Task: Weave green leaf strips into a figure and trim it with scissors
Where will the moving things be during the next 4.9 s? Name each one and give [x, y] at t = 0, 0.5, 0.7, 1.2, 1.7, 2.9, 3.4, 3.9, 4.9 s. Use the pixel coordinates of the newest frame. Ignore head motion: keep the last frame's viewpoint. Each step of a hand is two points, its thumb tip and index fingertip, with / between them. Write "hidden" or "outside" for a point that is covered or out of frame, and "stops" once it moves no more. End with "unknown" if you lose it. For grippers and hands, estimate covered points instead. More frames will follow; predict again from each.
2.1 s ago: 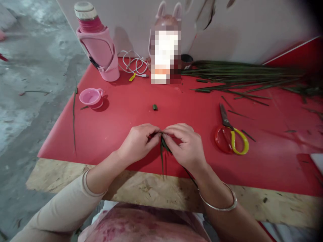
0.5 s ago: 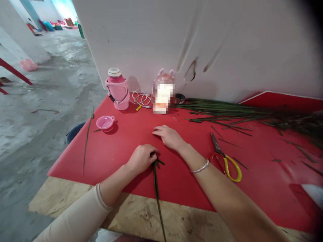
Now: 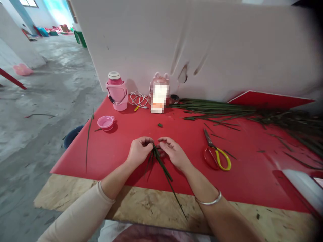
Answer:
small folded green leaf piece: [160, 125] [160, 125] [160, 125] [160, 125] [160, 125] [160, 125] [160, 125] [160, 125] [159, 142]
left hand: [152, 144]/[155, 143] [156, 147]/[157, 146] [158, 146]/[157, 143] [159, 147]/[161, 146] [162, 148]/[164, 147] [161, 145]/[160, 148] [156, 138]/[157, 143] [139, 129]/[146, 135] [163, 147]/[163, 145]
right hand: [161, 141]/[159, 141] [159, 150]/[160, 150] [160, 148]/[161, 148] [162, 148]/[161, 149] [163, 147]/[162, 147] [162, 148]/[163, 148] [162, 146]/[161, 147] [168, 132]/[167, 130] [166, 148]/[158, 146]

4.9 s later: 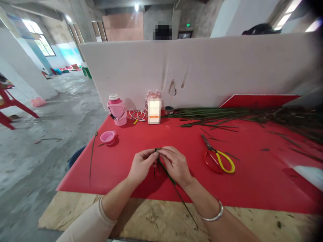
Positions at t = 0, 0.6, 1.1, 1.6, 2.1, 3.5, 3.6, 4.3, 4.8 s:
small folded green leaf piece: [157, 150] [161, 151] [161, 147] [164, 154] [160, 149] [159, 149] [160, 149] [166, 151] [159, 150]
left hand: [159, 153]/[160, 152] [166, 151]/[165, 150] [167, 150]/[165, 146] [165, 153]/[163, 144] [165, 151]/[163, 151] [162, 151]/[161, 151] [162, 152]/[162, 151] [167, 153]/[167, 150] [160, 151]/[160, 151]
right hand: [162, 154]/[155, 152] [167, 150]/[164, 150] [168, 150]/[165, 149] [170, 155]/[169, 152] [167, 153]/[168, 153] [167, 153]/[164, 152] [167, 153]/[163, 153] [167, 151]/[173, 144] [165, 154]/[162, 154]

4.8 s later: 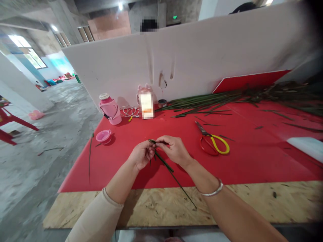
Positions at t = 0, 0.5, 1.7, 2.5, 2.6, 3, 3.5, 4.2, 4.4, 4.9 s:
left hand: [153, 142]/[153, 142] [157, 144]/[159, 142] [154, 141]/[155, 145] [157, 142]/[159, 140] [158, 143]/[160, 140] [155, 141]/[157, 141] [154, 140]/[154, 141] [152, 136]/[154, 136] [157, 141]/[158, 140] [154, 144]/[157, 136]

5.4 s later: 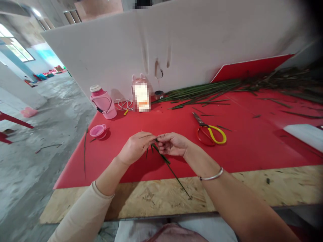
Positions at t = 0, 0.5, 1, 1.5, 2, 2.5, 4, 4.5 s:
woven green leaf figure with long strips: [158, 152] [158, 152] [158, 152] [158, 152] [158, 152] [158, 152] [149, 144] [153, 142]
small folded green leaf piece: [156, 139] [155, 141] [156, 140] [149, 133] [152, 134] [149, 133] [152, 138] [154, 137]
left hand: [154, 142]/[157, 139] [150, 143]/[156, 138] [151, 145]/[157, 142] [149, 132]/[149, 133] [151, 136]/[151, 133] [150, 134]/[151, 134] [148, 134]/[151, 136] [152, 139]/[156, 136]
right hand: [157, 140]/[158, 141] [157, 141]/[158, 142] [157, 143]/[158, 143] [151, 136]/[150, 133] [153, 135]/[153, 135] [153, 136]/[148, 135] [152, 136]/[153, 140] [153, 136]/[156, 139]

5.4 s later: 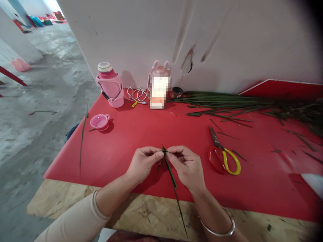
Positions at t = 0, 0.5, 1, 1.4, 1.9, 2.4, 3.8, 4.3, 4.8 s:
small folded green leaf piece: [165, 152] [166, 153] [163, 151] [167, 154] [165, 152] [174, 144] [173, 148] [173, 150] [172, 152]
left hand: [165, 153]/[164, 154] [166, 155]/[168, 154] [163, 153]/[163, 155] [164, 159]/[168, 157] [166, 151]/[166, 154] [174, 157]/[162, 148] [171, 151]/[173, 150] [174, 157]/[177, 152] [174, 155]/[176, 155]
right hand: [167, 153]/[167, 153] [169, 153]/[167, 153] [168, 157]/[162, 156] [167, 155]/[166, 154] [169, 155]/[165, 155] [175, 145]/[175, 145] [175, 151]/[171, 154] [175, 152]/[176, 156] [176, 153]/[176, 158]

